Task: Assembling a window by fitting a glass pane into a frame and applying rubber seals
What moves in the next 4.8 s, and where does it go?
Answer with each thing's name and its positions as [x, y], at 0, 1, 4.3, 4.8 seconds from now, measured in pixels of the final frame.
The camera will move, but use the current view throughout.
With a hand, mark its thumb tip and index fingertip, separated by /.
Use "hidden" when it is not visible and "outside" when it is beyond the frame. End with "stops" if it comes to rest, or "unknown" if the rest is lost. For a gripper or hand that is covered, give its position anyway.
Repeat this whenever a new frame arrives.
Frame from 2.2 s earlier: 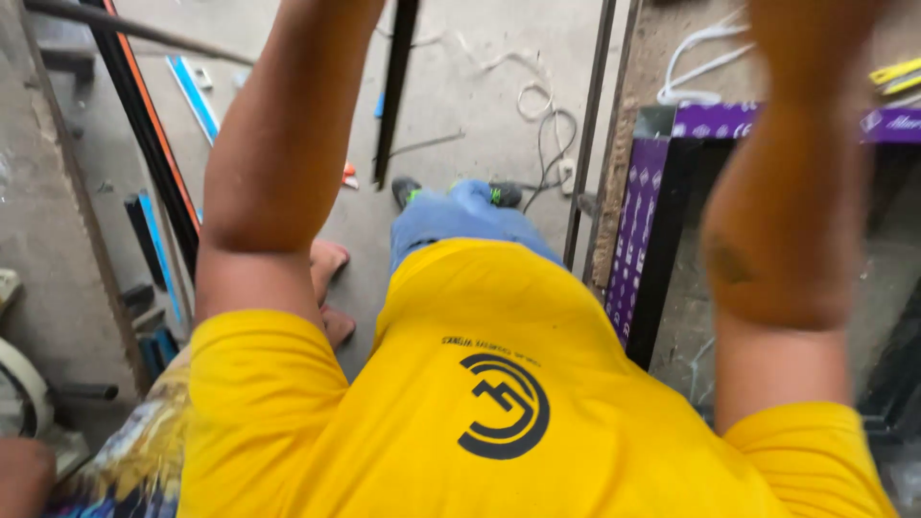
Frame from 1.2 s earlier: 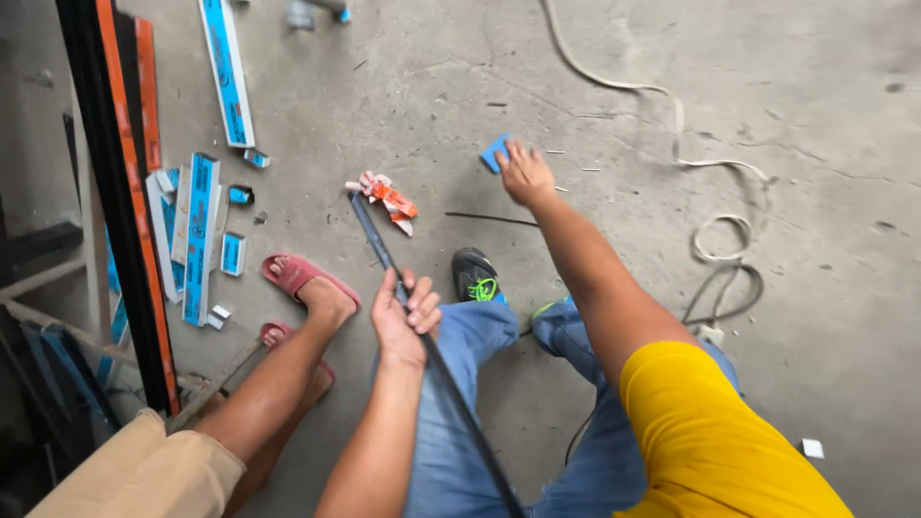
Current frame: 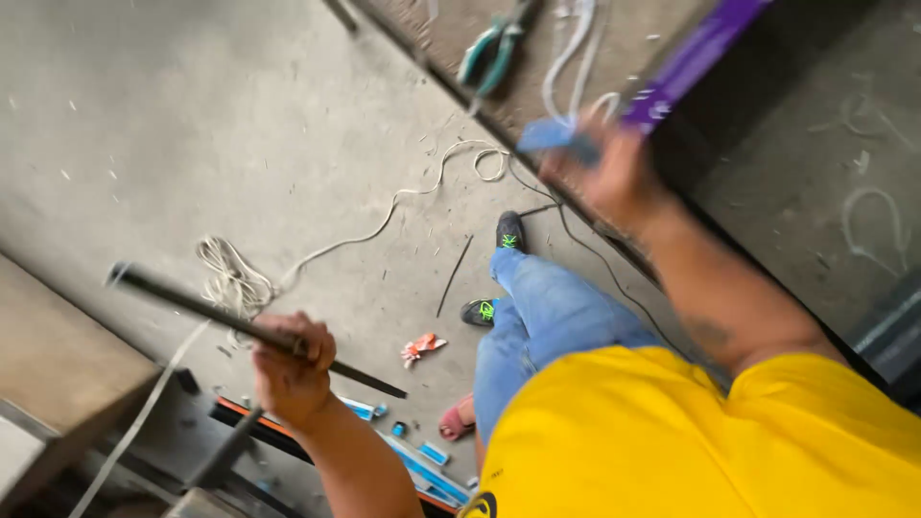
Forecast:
long black glazing strip: [266, 335] outside hidden [380, 49]
blue square plastic scraper: [550, 138] outside stops
left hand: [277, 350]/[305, 336] [894, 8]/[817, 80] unknown
right hand: [549, 167]/[562, 151] outside [819, 457]/[841, 476] [869, 293]/[873, 284]

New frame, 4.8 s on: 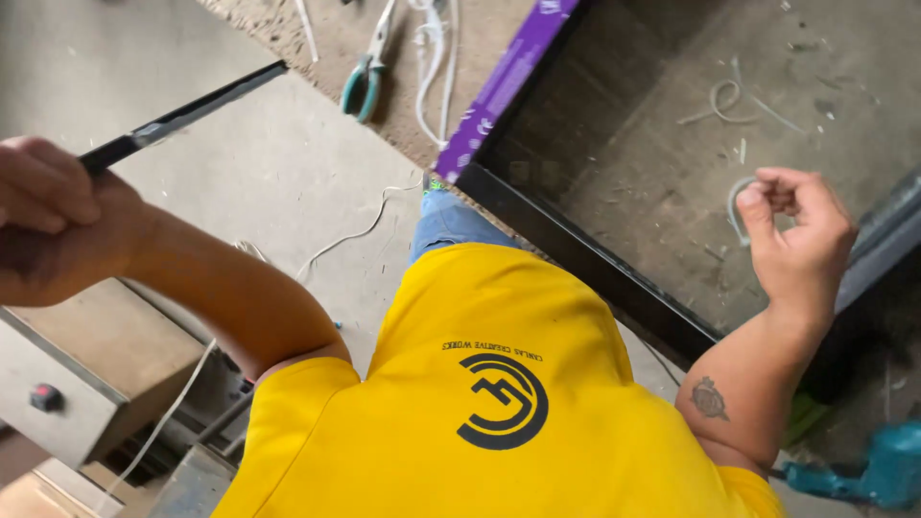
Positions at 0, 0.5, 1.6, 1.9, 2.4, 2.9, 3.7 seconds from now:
long black glazing strip: [101, 155] outside outside outside outside outside outside
left hand: outside/[43, 238] outside outside outside outside outside outside
right hand: [753, 189]/[763, 176] [458, 6]/[458, 9] [471, 9]/[462, 16] [469, 8]/[471, 16] [461, 3]/[467, 9] [460, 15]/[467, 3] [458, 21]/[460, 16]

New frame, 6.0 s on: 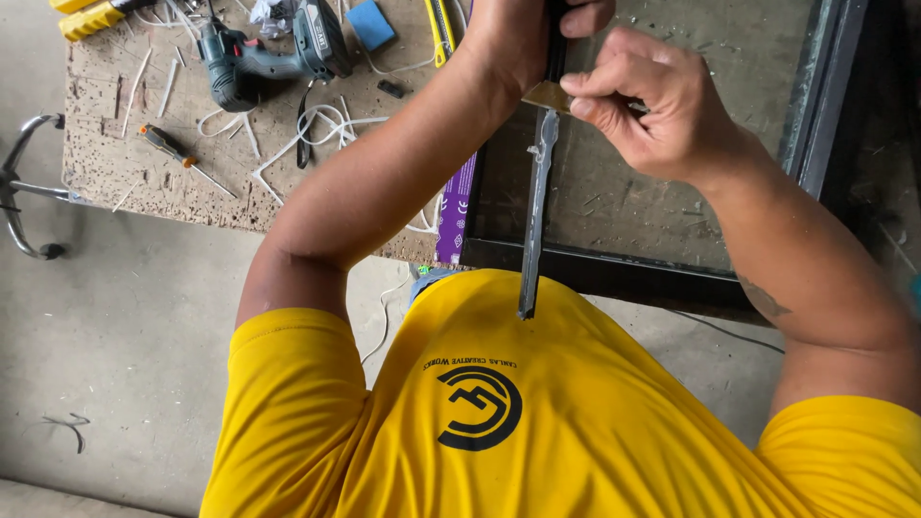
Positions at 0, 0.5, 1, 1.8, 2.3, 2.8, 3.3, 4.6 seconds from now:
long black glazing strip: hidden hidden hidden [296, 118] [268, 94] [278, 117] [278, 124] [259, 125]
small metal cutter blade: [548, 96] [543, 103] [605, 71] [433, 145] [460, 137] [373, 131] [377, 134] [384, 122]
right hand: [570, 99]/[577, 96] [565, 105]/[572, 104] [615, 86]/[614, 73] [437, 166]/[439, 156] [462, 168]/[468, 150] [381, 162]/[381, 142] [380, 151]/[385, 158] [390, 151]/[394, 128]

